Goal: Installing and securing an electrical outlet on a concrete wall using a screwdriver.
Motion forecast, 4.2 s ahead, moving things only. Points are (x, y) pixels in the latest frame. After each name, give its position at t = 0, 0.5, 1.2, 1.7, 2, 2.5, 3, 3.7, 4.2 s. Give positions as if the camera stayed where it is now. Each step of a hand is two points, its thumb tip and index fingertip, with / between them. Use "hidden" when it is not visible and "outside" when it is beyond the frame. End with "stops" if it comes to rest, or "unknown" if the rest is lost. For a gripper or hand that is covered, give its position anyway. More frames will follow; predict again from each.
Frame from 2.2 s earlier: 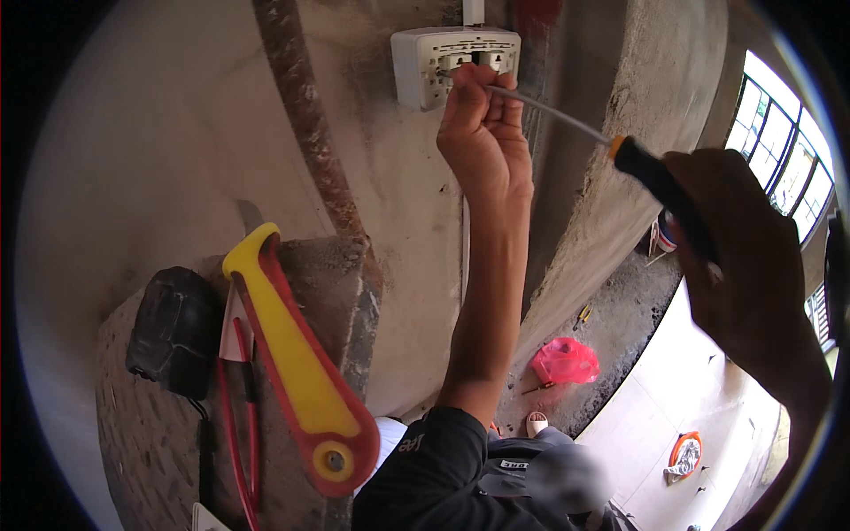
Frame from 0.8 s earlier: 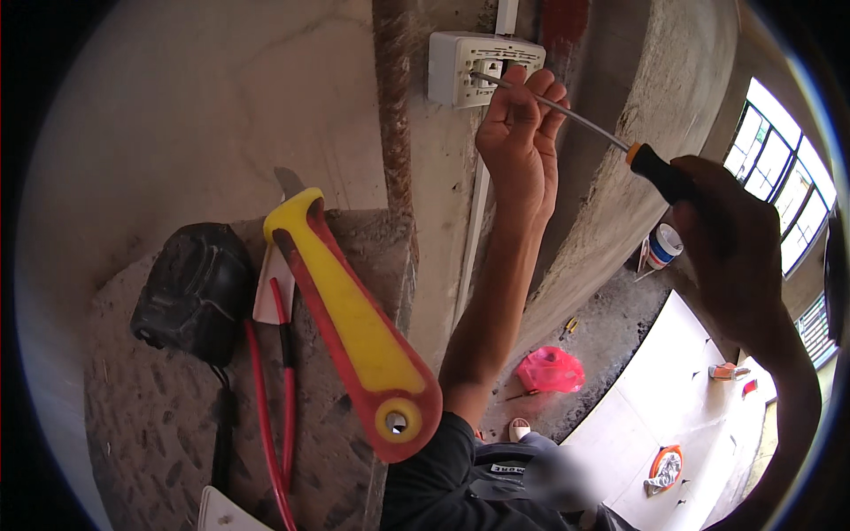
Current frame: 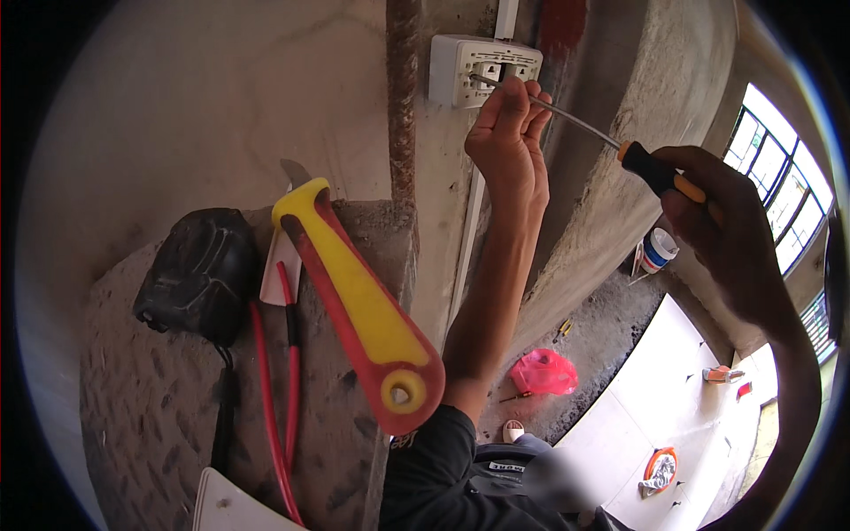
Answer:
black and orange screwdriver: (632, 157) (627, 157) (681, 164) (693, 236) (674, 202) (628, 156) (629, 140) (650, 141) (638, 140)
left hand: (512, 89)/(518, 82) (505, 88)/(515, 81) (506, 113)/(468, 75) (451, 102)/(472, 34) (471, 104)/(468, 33) (484, 105)/(462, 36) (478, 106)/(464, 35) (491, 105)/(478, 33) (475, 108)/(471, 37)
right hand: (664, 206)/(660, 158) (664, 199)/(655, 159) (708, 195)/(699, 151) (708, 260)/(708, 232) (695, 234)/(696, 202) (666, 199)/(654, 156) (668, 183)/(654, 149) (693, 184)/(682, 146) (663, 192)/(652, 127)

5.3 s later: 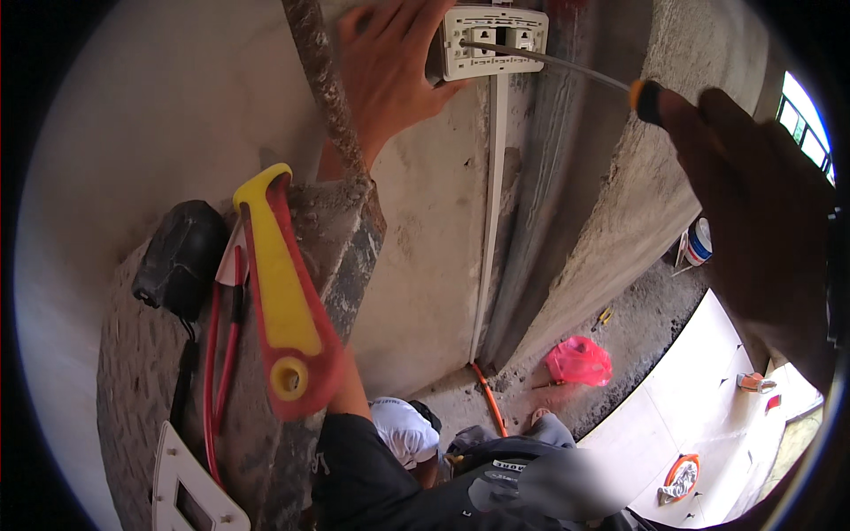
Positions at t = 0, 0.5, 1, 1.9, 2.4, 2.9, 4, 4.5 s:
black and orange screwdriver: (647, 101) (739, 212) (728, 265) (681, 197) (678, 150) (679, 131) (687, 133) (683, 123)
left hand: (468, 72)/outside (449, 74)/(450, 3) (468, 70)/outside (508, 71)/(500, 10) (564, 68)/(571, 57) (561, 53)/(574, 49) (550, 46)/(563, 52) (540, 40)/(555, 46)
right hand: (732, 160)/(653, 85) (768, 279)/(757, 240) (743, 301)/(741, 269) (706, 235)/(705, 198) (714, 229)/(705, 193) (752, 226)/(744, 192) (718, 194)/(705, 145) (652, 104)/(637, 53)

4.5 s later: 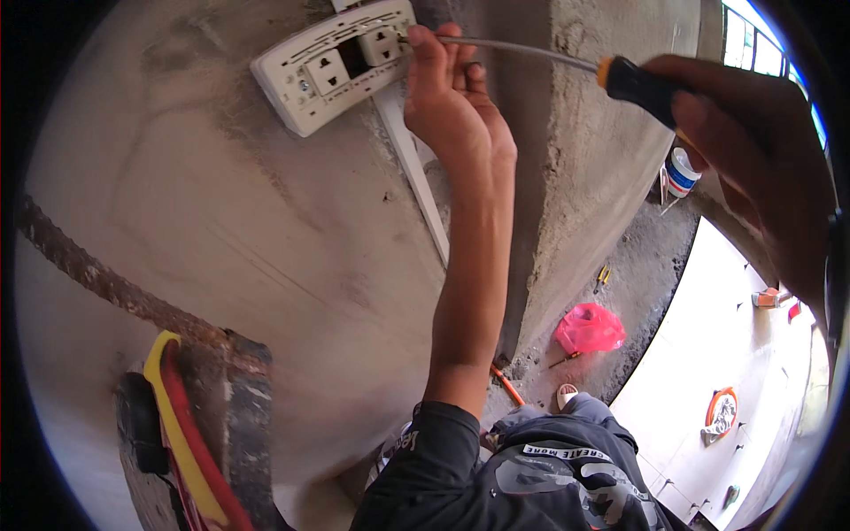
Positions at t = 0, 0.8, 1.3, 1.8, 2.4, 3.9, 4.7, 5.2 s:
black and orange screwdriver: (619, 78) (656, 274) (619, 278) (611, 289) (574, 270) (602, 261) (602, 279) (591, 239)
white outlet cover plate: outside outside outside (438, 459) (554, 319) (566, 307) (579, 315) (391, 206)
left hand: (404, 36)/(432, 33) (371, 100)/(318, 26) (329, 530)/outside unknown
right hand: (554, 77)/(514, 4) (674, 277)/(660, 264) (627, 271)/(619, 261) (614, 284)/(606, 276) (566, 286)/(563, 290) (582, 270)/(564, 261) (590, 303)/(583, 296) (569, 253)/(567, 245)

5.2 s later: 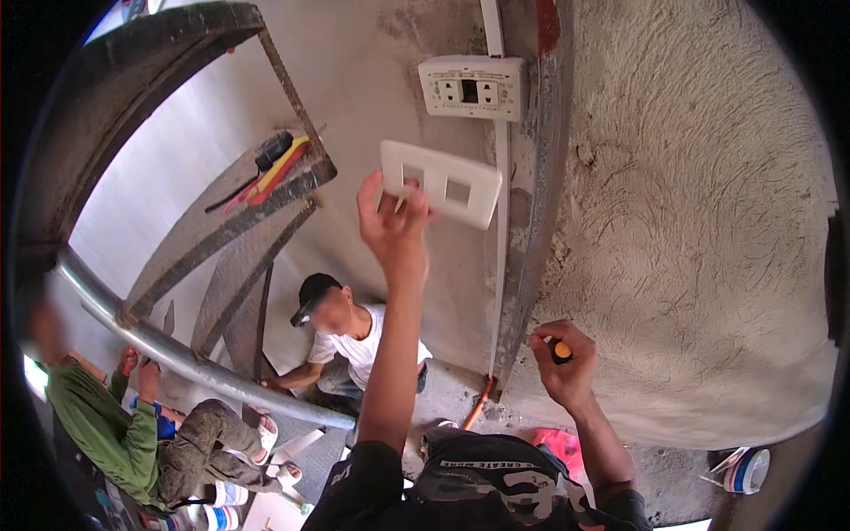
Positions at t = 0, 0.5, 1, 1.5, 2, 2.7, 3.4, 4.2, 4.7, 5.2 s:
black and orange screwdriver: (559, 352) (482, 208) (481, 174) (488, 170) (493, 162) (497, 254) (497, 384) (553, 424) hidden hidden
white outlet cover plate: (441, 183) (458, 99) (462, 96) (466, 98) (463, 92) (469, 78) (481, 90) (482, 89) (468, 93) (468, 93)
left hand: (422, 198)/(382, 179) (435, 109)/(412, 111) (441, 106)/(424, 110) (435, 103)/(424, 108) (439, 101)/(424, 103) (487, 107)/(478, 81) (507, 119)/(465, 60) (522, 111)/(468, 52) (494, 48)/(478, 54) (500, 33)/(480, 49)
right hand: (535, 338)/(538, 331) (469, 196)/(488, 152) (475, 160)/(502, 120) (479, 149)/(516, 109) (484, 142)/(517, 103) (489, 234)/(487, 201) (495, 387)/(487, 379) (549, 426)/(546, 414) (561, 425)/(555, 419) (557, 411)/(553, 404)

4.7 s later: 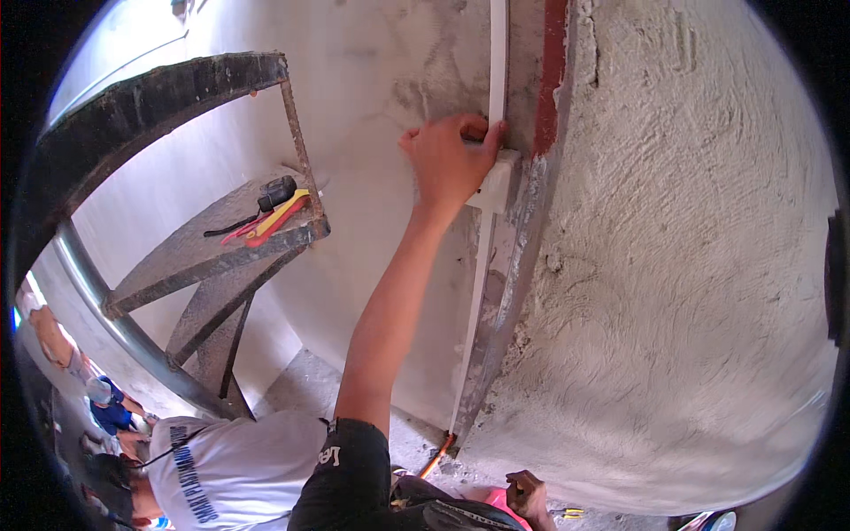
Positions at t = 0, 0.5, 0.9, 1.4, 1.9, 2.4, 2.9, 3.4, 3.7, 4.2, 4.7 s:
black and orange screwdriver: hidden hidden hidden (503, 484) (492, 486) (482, 490) (487, 491) (494, 495) (484, 493) (454, 477) (434, 461)
yellow and red knife: (276, 218) (276, 218) (276, 218) (276, 218) (276, 218) (276, 218) (276, 218) (276, 218) (276, 218) (293, 205) (309, 371)
left hand: (500, 130)/(485, 133) (509, 115)/(488, 128) (508, 42)/(481, 60) (499, 123)/(473, 122) (496, 133)/(471, 127) (487, 197)/(478, 144) (486, 206)/(455, 133) (499, 173)/(459, 122) (417, 287)/(419, 264) (287, 225)/(272, 223) (299, 397)/(295, 383)
right hand: (514, 484)/(509, 478) (513, 470)/(510, 463) (497, 454)/(495, 449) (503, 479)/(499, 473) (491, 482)/(487, 476) (482, 484)/(478, 476) (488, 485)/(484, 477) (495, 490)/(492, 483) (483, 489)/(480, 483) (452, 476)/(449, 470) (417, 456)/(420, 442)

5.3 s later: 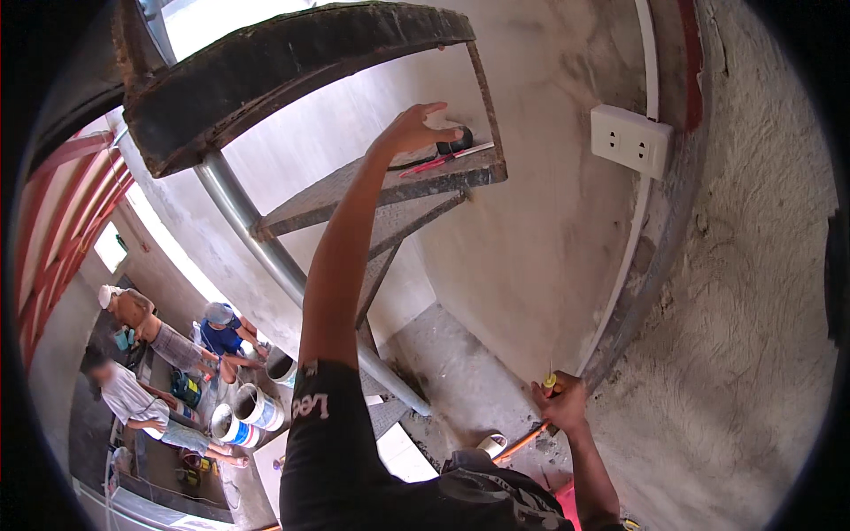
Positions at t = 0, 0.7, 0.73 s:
black and orange screwdriver: (551, 396) (559, 426) (561, 429)
yellow and red knife: (549, 386) (562, 401) (562, 403)
black tape measure: (454, 139) (510, 393) (518, 398)
left hand: (457, 131)/(443, 109) (519, 415)/(505, 372) (520, 419)/(509, 375)

